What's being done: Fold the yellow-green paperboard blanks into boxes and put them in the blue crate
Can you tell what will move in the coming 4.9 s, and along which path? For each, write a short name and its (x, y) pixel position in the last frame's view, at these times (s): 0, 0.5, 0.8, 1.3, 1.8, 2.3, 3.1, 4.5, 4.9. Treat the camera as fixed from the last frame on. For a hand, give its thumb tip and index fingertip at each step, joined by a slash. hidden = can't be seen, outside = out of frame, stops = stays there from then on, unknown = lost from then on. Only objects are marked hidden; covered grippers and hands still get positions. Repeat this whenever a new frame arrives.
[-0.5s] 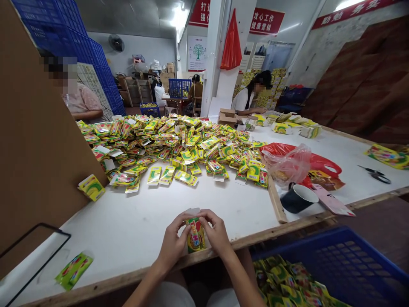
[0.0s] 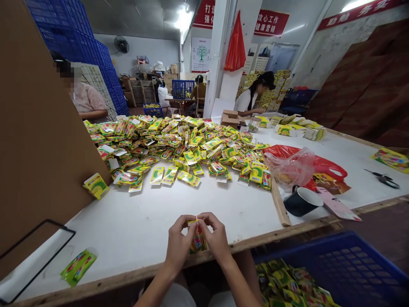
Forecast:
yellow-green paperboard box: (189, 178) (189, 178) (189, 178) (189, 178) (185, 175) (200, 231) (201, 235) hidden hidden
left hand: (196, 222)/(198, 221) (194, 222)/(197, 222) (197, 232)/(195, 216) (200, 233)/(203, 231) (193, 228)/(195, 223) (194, 229)/(193, 217) (195, 225)/(196, 219) (199, 227)/(201, 228) (194, 225)/(194, 224)
right hand: (201, 219)/(198, 219) (199, 220)/(198, 222) (203, 223)/(201, 221) (273, 229)/(271, 226) (197, 190)/(190, 185) (204, 217)/(204, 209) (203, 219)/(200, 216) (242, 199)/(242, 193) (212, 174)/(211, 168)

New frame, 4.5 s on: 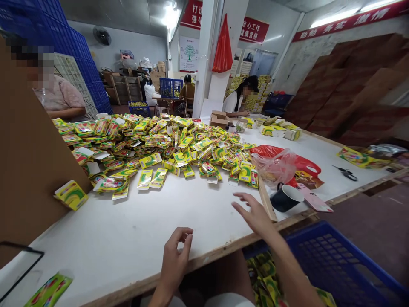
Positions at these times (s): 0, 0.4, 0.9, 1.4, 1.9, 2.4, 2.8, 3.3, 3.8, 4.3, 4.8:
yellow-green paperboard box: (208, 169) (205, 171) (188, 227) (194, 239) (192, 242) (193, 246) (192, 245) (192, 244) stops
left hand: (192, 234)/(194, 234) (187, 232)/(186, 230) (183, 229)/(175, 215) (191, 235)/(188, 222) (189, 234)/(187, 227) (188, 234)/(189, 227) (188, 227)/(189, 227) (187, 229)/(187, 227) stops
right hand: (235, 201)/(234, 195) (204, 175)/(203, 170) (193, 249)/(192, 223) (196, 234)/(194, 221) (192, 226)/(193, 218) (193, 230)/(190, 229) (192, 223)/(191, 225) stops

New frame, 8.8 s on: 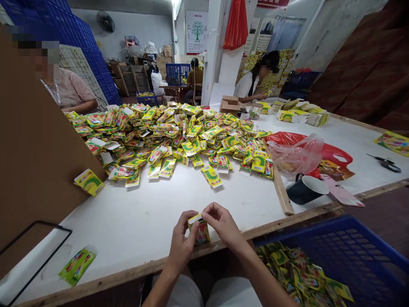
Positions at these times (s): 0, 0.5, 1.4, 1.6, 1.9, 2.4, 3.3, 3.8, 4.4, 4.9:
yellow-green paperboard box: (200, 230) (201, 232) (199, 229) (195, 228) (228, 229) hidden hidden hidden hidden hidden
yellow-green paperboard box: (212, 177) (212, 177) (212, 177) (212, 177) (212, 177) (212, 177) (197, 230) (196, 233) (199, 233) hidden
left hand: (198, 222)/(197, 214) (196, 221)/(200, 218) (199, 225)/(196, 215) (195, 222)/(189, 213) (192, 219)/(187, 208) (195, 221)/(194, 216) (193, 219)/(195, 215) (193, 219)/(195, 217) (196, 222)/(196, 219) (195, 219)/(194, 216)
right hand: (202, 213)/(205, 215) (205, 221)/(203, 218) (203, 230)/(199, 214) (198, 229)/(196, 209) (233, 230)/(228, 217) (220, 197)/(211, 188) (200, 214)/(199, 213) (200, 216)/(197, 216) (200, 219)/(197, 217) (259, 203)/(254, 198)

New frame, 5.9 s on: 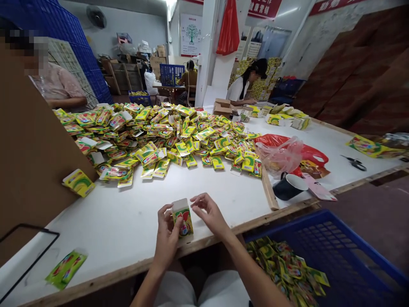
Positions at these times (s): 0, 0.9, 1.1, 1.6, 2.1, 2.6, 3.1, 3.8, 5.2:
yellow-green paperboard box: (183, 219) (190, 227) (190, 228) (256, 222) hidden hidden hidden hidden hidden
yellow-green paperboard box: (153, 156) (153, 156) (153, 156) (153, 156) (169, 170) (182, 207) (204, 209) (202, 221) hidden
yellow-green paperboard box: (148, 171) (148, 171) (148, 171) (148, 171) (159, 190) (172, 230) (183, 215) (171, 228) (186, 215)
yellow-green paperboard box: (162, 168) (162, 168) (162, 168) (162, 168) (164, 176) (175, 191) (168, 190) stops
left hand: (182, 217)/(175, 206) (187, 214)/(188, 213) (187, 213)/(189, 213) (170, 183)/(166, 172) (170, 170)/(163, 162) (173, 191)/(169, 184) (190, 212)/(185, 196) (198, 213)/(197, 203) (186, 225)/(186, 213)
right hand: (192, 206)/(193, 203) (191, 210)/(188, 211) (192, 210)/(189, 213) (258, 218)/(254, 219) (235, 224)/(231, 222) (189, 209)/(192, 201) (212, 209)/(216, 199) (207, 205)/(205, 201) (239, 225)/(233, 213)

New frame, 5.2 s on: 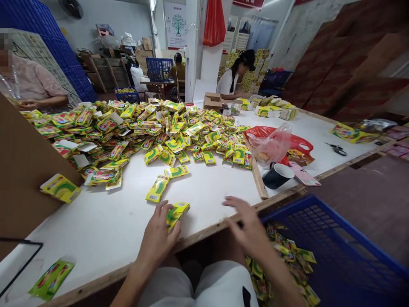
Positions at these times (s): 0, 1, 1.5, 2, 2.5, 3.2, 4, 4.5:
yellow-green paperboard box: (177, 213) (187, 223) (187, 222) (186, 222) (240, 220) hidden hidden hidden
yellow-green paperboard box: (157, 188) (157, 188) (157, 188) (157, 188) (158, 187) (184, 220) (180, 227) (179, 226)
left hand: (178, 222)/(177, 211) (181, 212)/(183, 206) (181, 206)/(182, 208) (180, 209)/(182, 208) (171, 200)/(163, 186) (181, 219)/(180, 205) (176, 213)/(179, 210) (175, 211)/(178, 207)
right hand: (229, 218)/(223, 207) (191, 207)/(187, 203) (189, 204)/(186, 204) (188, 204)/(188, 207) (236, 207)/(232, 208) (191, 210)/(188, 204) (182, 209)/(177, 209) (182, 206)/(178, 208)

